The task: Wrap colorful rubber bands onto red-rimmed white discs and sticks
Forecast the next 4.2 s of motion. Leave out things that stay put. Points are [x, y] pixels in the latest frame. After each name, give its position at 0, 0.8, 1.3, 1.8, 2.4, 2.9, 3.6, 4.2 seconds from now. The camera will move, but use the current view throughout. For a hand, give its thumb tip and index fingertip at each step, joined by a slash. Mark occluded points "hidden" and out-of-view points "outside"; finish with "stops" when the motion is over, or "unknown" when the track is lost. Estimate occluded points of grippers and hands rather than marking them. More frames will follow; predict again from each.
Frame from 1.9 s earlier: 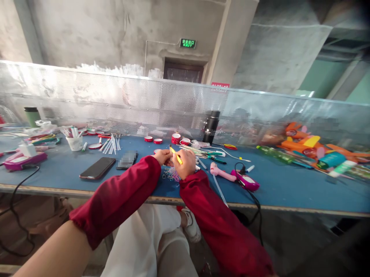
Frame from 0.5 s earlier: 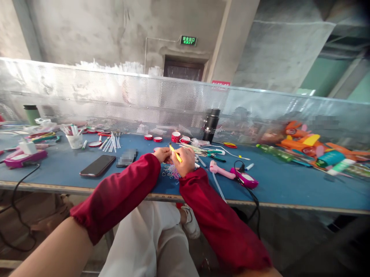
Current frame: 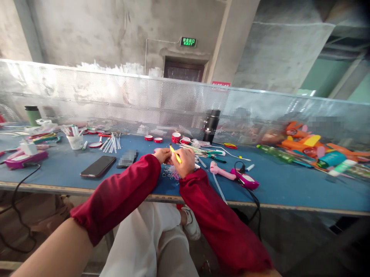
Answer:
yellow hook tool: [176, 155] [183, 152] [184, 151] [181, 155] [179, 153] [177, 155] stops
right hand: [174, 153]/[175, 155] [179, 150]/[177, 148] [181, 150]/[180, 147] [178, 152]/[174, 150] [177, 153]/[177, 153] [176, 153]/[176, 155] stops

